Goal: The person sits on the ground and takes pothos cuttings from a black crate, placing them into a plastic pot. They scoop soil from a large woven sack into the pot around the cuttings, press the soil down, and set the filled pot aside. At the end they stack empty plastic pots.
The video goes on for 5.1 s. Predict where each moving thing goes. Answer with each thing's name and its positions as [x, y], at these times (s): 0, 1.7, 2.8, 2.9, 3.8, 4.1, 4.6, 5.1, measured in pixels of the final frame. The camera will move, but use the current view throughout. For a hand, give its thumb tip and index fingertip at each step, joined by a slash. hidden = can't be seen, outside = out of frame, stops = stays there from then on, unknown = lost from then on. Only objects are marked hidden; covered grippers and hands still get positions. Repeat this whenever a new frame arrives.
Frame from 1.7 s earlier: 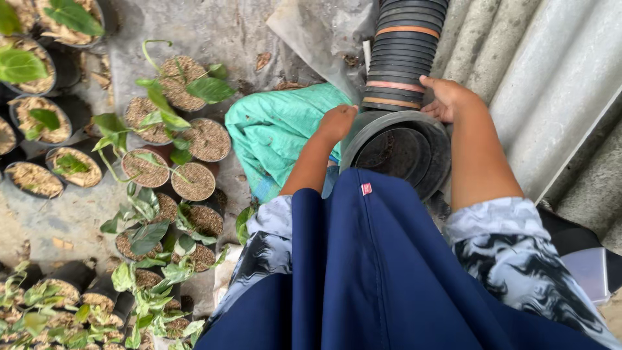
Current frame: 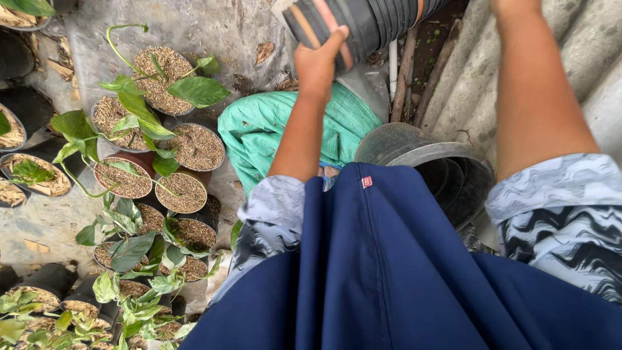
stack of black plastic pots: [394, 15] [352, 56] outside outside outside outside outside outside
left hand: [349, 4]/[340, 10] [255, 118]/[246, 108] outside outside outside outside outside outside

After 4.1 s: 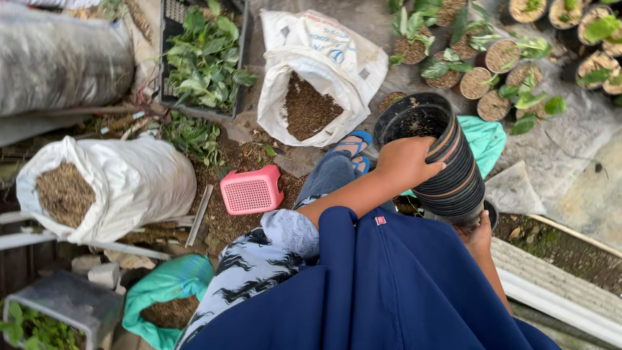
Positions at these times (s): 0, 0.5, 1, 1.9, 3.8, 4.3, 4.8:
stack of black plastic pots: [439, 163] [425, 145] [409, 139] [386, 142] [395, 186] [398, 180] [401, 174]
left hand: [444, 167]/[434, 147] [424, 156]/[415, 139] [404, 153]/[392, 136] [377, 150]/[364, 136] [408, 212]/[414, 214] unknown
right hand: [488, 207]/[471, 215] [487, 178]/[471, 185] [480, 164]/[467, 172] [450, 156]/[441, 166] [363, 196]/[354, 181] [356, 190]/[347, 199] [431, 157]/[433, 163]

